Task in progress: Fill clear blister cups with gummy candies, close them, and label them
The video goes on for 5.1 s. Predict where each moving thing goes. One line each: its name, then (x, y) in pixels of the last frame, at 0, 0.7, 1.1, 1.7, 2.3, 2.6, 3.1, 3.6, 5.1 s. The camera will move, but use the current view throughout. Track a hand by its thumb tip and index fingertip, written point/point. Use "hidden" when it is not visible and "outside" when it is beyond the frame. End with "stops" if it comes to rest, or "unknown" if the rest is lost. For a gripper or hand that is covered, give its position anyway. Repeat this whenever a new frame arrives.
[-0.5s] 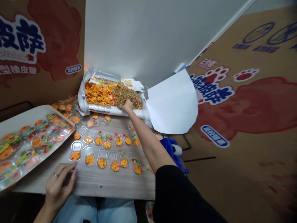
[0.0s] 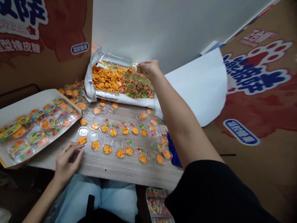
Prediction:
handful of red and green gummies: (141, 68) (117, 131) (118, 135) (125, 138) (128, 138) (129, 138) (143, 135) (142, 138) (132, 138)
left hand: (82, 150)/(85, 146) (108, 137)/(106, 136) (109, 141)/(108, 142) (111, 140)/(111, 143) (118, 144)/(118, 142) (116, 145)/(116, 143) (112, 142)/(112, 143) (113, 140)/(112, 141) (121, 142)/(122, 140)
right hand: (136, 64)/(134, 65) (113, 137)/(107, 130) (115, 140)/(113, 140) (121, 142)/(119, 141) (125, 144)/(121, 141) (127, 145)/(122, 140) (137, 140)/(135, 138) (136, 144)/(134, 140) (131, 141)/(126, 140)

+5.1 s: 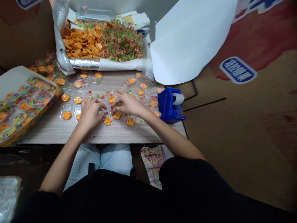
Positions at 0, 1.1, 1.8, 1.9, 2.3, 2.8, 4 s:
handful of red and green gummies: (115, 106) (87, 103) (81, 104) (82, 103) (81, 102) (69, 103) (72, 92)
left hand: (104, 112)/(106, 110) (81, 106)/(77, 105) (83, 119)/(79, 117) (87, 121)/(83, 118) (76, 115)/(78, 115) (64, 113)/(68, 113) (67, 111)/(70, 109)
right hand: (114, 110)/(110, 109) (85, 106)/(84, 104) (78, 107)/(76, 106) (81, 108)/(78, 106) (77, 107)/(76, 104) (71, 108)/(66, 108) (72, 96)/(68, 97)

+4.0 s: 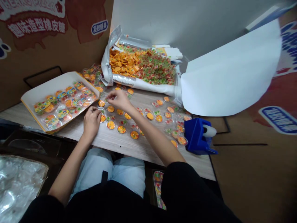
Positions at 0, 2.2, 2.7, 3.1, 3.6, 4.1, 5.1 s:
left hand: (100, 113)/(102, 112) (100, 111)/(101, 108) (101, 113)/(102, 109) (103, 114)/(103, 110) (103, 114)/(103, 110) (102, 113)/(103, 109) (61, 139)/(62, 135)
right hand: (108, 101)/(104, 100) (138, 65)/(143, 63) (109, 100)/(109, 98) (110, 99)/(110, 97) (118, 101)/(112, 102) (113, 104)/(110, 102) (100, 122)/(99, 123)

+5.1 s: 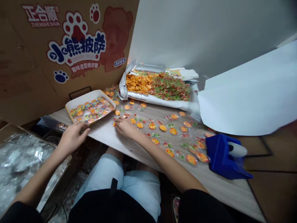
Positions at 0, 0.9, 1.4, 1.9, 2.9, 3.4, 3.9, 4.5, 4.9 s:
clear blister cup with pizza gummy: (115, 123) (115, 123) (112, 126) (107, 129) (109, 125) stops
clear blister cup with pizza gummy: (125, 130) (125, 130) (125, 130) hidden hidden (122, 140) (125, 140) (119, 139) (119, 137)
clear plastic blister lid: hidden (102, 100) (116, 118) (106, 127) (109, 125) stops
left hand: (89, 129)/(89, 128) (106, 138)/(105, 130) (113, 130)/(110, 118) (108, 132)/(108, 125) (88, 122)/(86, 118) unknown
right hand: (117, 126)/(115, 127) (110, 102)/(107, 102) (125, 115)/(119, 115) (111, 123)/(107, 124) (119, 127)/(115, 122) (126, 142)/(123, 138) (130, 142)/(132, 141) (123, 142)/(121, 142) (126, 139)/(119, 136)

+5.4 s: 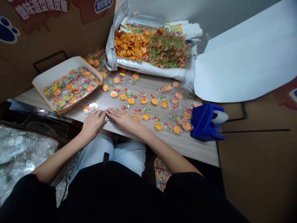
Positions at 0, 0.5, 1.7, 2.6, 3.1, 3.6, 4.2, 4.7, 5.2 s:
clear blister cup with pizza gummy: (90, 107) (84, 108) (82, 112) stops
clear blister cup with pizza gummy: (106, 116) hidden (96, 97) stops
clear blister cup with pizza gummy: (125, 108) (125, 108) (125, 108) (122, 112) stops
clear blister cup with pizza gummy: (137, 116) (137, 116) (137, 116) (137, 116) (137, 116) (137, 116) (137, 115) (140, 125) (140, 124)
clear plastic blister lid: (90, 107) (84, 108) (82, 112) stops
clear plastic blister lid: hidden hidden (19, 156) (102, 106) (119, 111) stops
clear plastic blister lid: hidden hidden hidden hidden hidden hidden (105, 108) (105, 104) (119, 111)
left hand: (106, 121)/(106, 113) (32, 159)/(25, 147) (35, 144)/(37, 149) (103, 99)/(102, 97) (119, 115)/(123, 107) (114, 114)/(122, 109) (105, 112)/(110, 101) (100, 110)/(99, 103) (116, 115)/(116, 105)
right hand: (111, 120)/(104, 116) (88, 122)/(90, 103) (112, 133)/(107, 122) (127, 106)/(131, 107) (121, 113)/(123, 110) (121, 116)/(117, 114) (130, 117)/(132, 114) (143, 130)/(142, 122) (139, 130)/(138, 120)

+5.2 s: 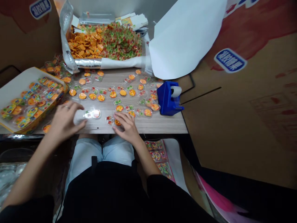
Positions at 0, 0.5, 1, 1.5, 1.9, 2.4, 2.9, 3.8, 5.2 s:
clear blister cup with pizza gummy: (114, 121) (114, 119) (113, 116) (113, 119) (114, 119) (100, 120) (70, 115) (68, 116) (68, 116)
clear blister cup with pizza gummy: (119, 106) (119, 106) (119, 106) (119, 106) (119, 106) (119, 106) (110, 109) (110, 110) (106, 120)
clear plastic blister lid: (81, 116) (111, 118) (113, 116) (113, 118) (114, 118) (100, 120) (69, 115) stops
left hand: (85, 119)/(83, 110) (108, 122)/(108, 117) (113, 122)/(112, 118) (114, 122)/(113, 119) (111, 122)/(113, 121) (98, 123)/(98, 120) (70, 112)/(71, 107) (103, 114)/(103, 110) (105, 124)/(105, 121)
right hand: (113, 126)/(111, 117) (116, 122)/(116, 112) (120, 121)/(113, 117) (120, 119)/(114, 117) (121, 121)/(115, 120) (117, 122)/(113, 112) (108, 123)/(105, 115) (112, 113)/(106, 102) (108, 136)/(105, 121)

